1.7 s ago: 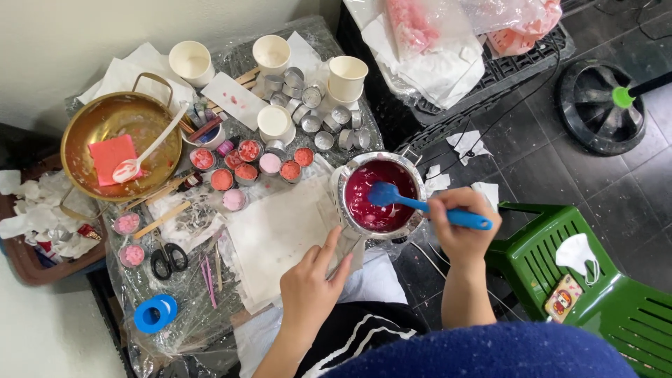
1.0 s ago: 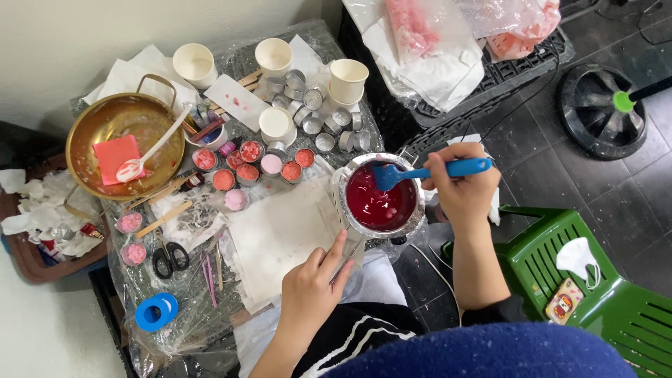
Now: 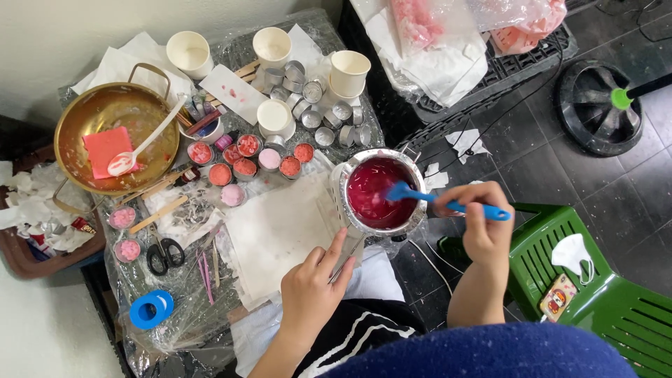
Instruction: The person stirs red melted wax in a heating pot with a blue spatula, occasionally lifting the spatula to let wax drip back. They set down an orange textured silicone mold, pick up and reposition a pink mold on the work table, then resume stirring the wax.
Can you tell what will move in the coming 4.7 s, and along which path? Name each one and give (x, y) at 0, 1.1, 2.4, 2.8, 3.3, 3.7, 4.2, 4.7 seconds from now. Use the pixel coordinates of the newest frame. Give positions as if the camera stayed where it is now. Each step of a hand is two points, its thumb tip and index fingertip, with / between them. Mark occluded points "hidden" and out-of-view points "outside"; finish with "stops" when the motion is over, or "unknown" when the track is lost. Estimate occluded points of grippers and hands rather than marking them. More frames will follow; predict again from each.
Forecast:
blue silicone spatula: (441, 201) (430, 198) (445, 192) (440, 169) (392, 151) (378, 187) (413, 197) (450, 189)
left hand: (352, 259)/(344, 228) (352, 260)/(345, 227) (341, 254)/(337, 222) (324, 221)/(315, 193) (330, 219)/(315, 196) (331, 220)/(314, 201) (338, 228)/(323, 207) (344, 235)/(326, 216)
right hand: (472, 198)/(464, 201) (466, 195)/(456, 197) (471, 193)/(485, 188) (459, 163)/(480, 156) (399, 142)/(405, 133) (377, 189)/(379, 180) (416, 194)/(416, 191) (463, 180)/(475, 176)

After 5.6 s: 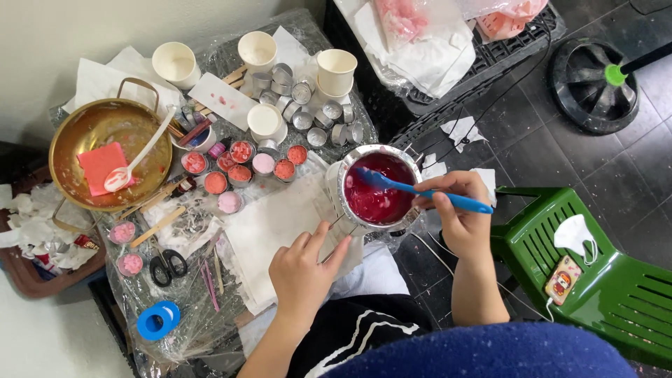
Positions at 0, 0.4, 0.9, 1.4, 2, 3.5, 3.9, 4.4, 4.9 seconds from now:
blue silicone spatula: (420, 191) (434, 205) (426, 195) (430, 192) (421, 197) (472, 223) (461, 215) (421, 198) (433, 205)
left hand: (346, 239)/(326, 224) (346, 239)/(324, 223) (345, 238)/(324, 222) (344, 238)/(324, 220) (339, 233)/(319, 211) (325, 197)/(312, 168) (325, 191)/(313, 162) stops
right hand: (439, 193)/(444, 184) (458, 201)/(454, 205) (443, 192)/(438, 195) (446, 187)/(439, 190) (443, 194)/(437, 198) (527, 278)/(524, 246) (512, 257)/(506, 230) (448, 205)/(440, 196) (468, 196)/(459, 197)

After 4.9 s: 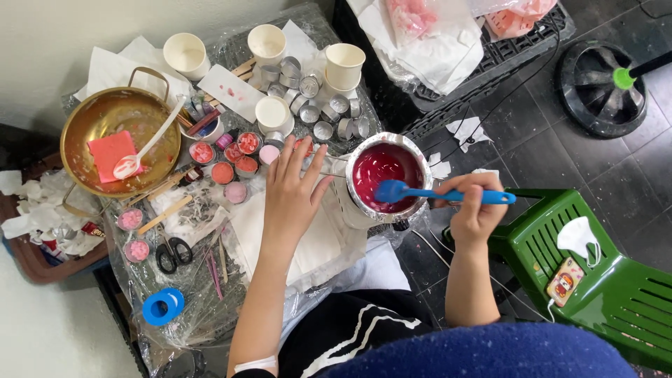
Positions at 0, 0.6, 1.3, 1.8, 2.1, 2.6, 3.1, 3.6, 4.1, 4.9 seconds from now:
blue silicone spatula: (439, 194) (454, 202) (463, 199) (458, 199) (456, 201) (447, 196) (443, 203) (435, 191) (442, 208) (465, 191)
left hand: (332, 176)/(323, 146) (329, 182)/(323, 149) (405, 256)/(409, 232) (395, 261)/(395, 239) (408, 258)/(415, 233) (392, 261)/(393, 238) (333, 235)/(343, 228) (313, 179)/(308, 145) (305, 173)/(317, 137) (231, 253)/(222, 229)
right hand: (475, 185)/(466, 186) (495, 240)/(490, 220) (505, 218)/(499, 208) (502, 214)/(494, 205) (495, 214)/(487, 204) (476, 195)/(468, 193) (467, 200)/(459, 197) (456, 191)/(450, 191) (464, 243)/(469, 223) (537, 199)/(515, 196)

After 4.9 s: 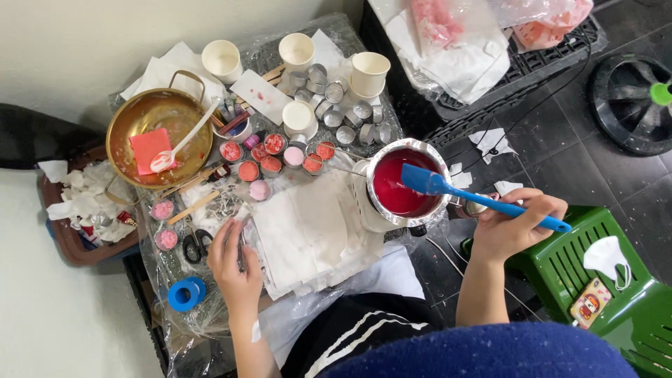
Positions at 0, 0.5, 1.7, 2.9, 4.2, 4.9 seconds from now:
blue silicone spatula: (479, 198) (461, 192) (198, 148) (207, 164) stops
orange textured wax slab: (151, 150) (151, 150) (151, 150) (172, 149) (187, 158) (326, 215)
pink silicone mold: hidden hidden hidden hidden (192, 160) (323, 212)
white plastic spoon: (186, 139) (186, 139) (186, 139) (245, 121) (196, 123) (196, 123)
left hand: (247, 247)/(239, 223) (255, 246)/(251, 225) (152, 210)/(138, 195) (185, 164)/(156, 147) (189, 179)/(183, 165) (298, 230)/(309, 211)
right hand: (551, 206)/(529, 204) (511, 222)/(497, 196) (224, 160)/(229, 151) (203, 117)/(195, 113) (212, 135)/(211, 129) (353, 208)/(353, 189)

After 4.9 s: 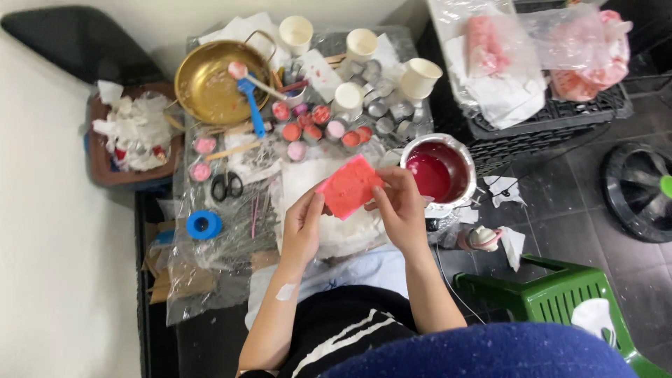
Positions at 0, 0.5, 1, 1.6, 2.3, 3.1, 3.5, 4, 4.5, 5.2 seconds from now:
orange textured wax slab: (351, 187) (436, 171) (442, 173) (437, 167) (445, 171) (444, 180) (452, 179) (450, 177) (456, 177) (467, 174)
pink silicone mold: (348, 187) (434, 166) (445, 162) (441, 159) (448, 162) (446, 165) (444, 166) (438, 170) (433, 169) (426, 164)
left hand: (321, 196)/(333, 185) (402, 178)/(415, 166) (414, 177)/(428, 173) (418, 181)/(422, 177) (431, 186)/(432, 183) (423, 181)/(427, 175) (420, 181)/(424, 172) (415, 177)/(419, 171) (403, 169)/(409, 164) (389, 162)/(395, 157)
right hand: (376, 189)/(381, 172) (414, 205)/(443, 174) (430, 199)/(448, 172) (440, 192)/(443, 170) (448, 186)/(449, 182) (448, 189)/(449, 182) (434, 190)/(451, 171) (453, 182)/(456, 174) (465, 181)/(466, 173) (484, 178)/(486, 167)

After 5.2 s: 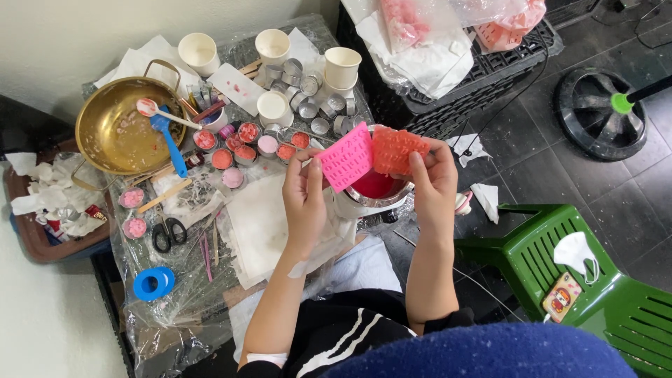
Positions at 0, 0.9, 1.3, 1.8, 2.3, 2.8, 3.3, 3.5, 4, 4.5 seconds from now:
orange textured wax slab: (399, 152) (399, 149) (388, 154) (308, 211) (272, 214) (269, 208) (266, 210) (255, 213) (165, 254) (183, 253)
pink silicone mold: (345, 158) (276, 222) (267, 221) stops
left hand: (316, 161)/(322, 153) (250, 212)/(256, 209) (255, 211)/(241, 200) (293, 234)/(281, 206) (258, 235)/(247, 220) (264, 229)/(243, 211) (262, 229)/(246, 210) (250, 233)/(233, 216) (159, 260)/(138, 246) (172, 253)/(159, 236)
right hand: (415, 152)/(415, 141) (407, 158)/(417, 133) (395, 164)/(407, 138) (332, 205)/(317, 188) (302, 208)/(283, 195) (300, 196)/(286, 197) (296, 201)/(282, 197) (289, 200)/(280, 197) (276, 216)/(271, 206) (270, 222)/(263, 213)

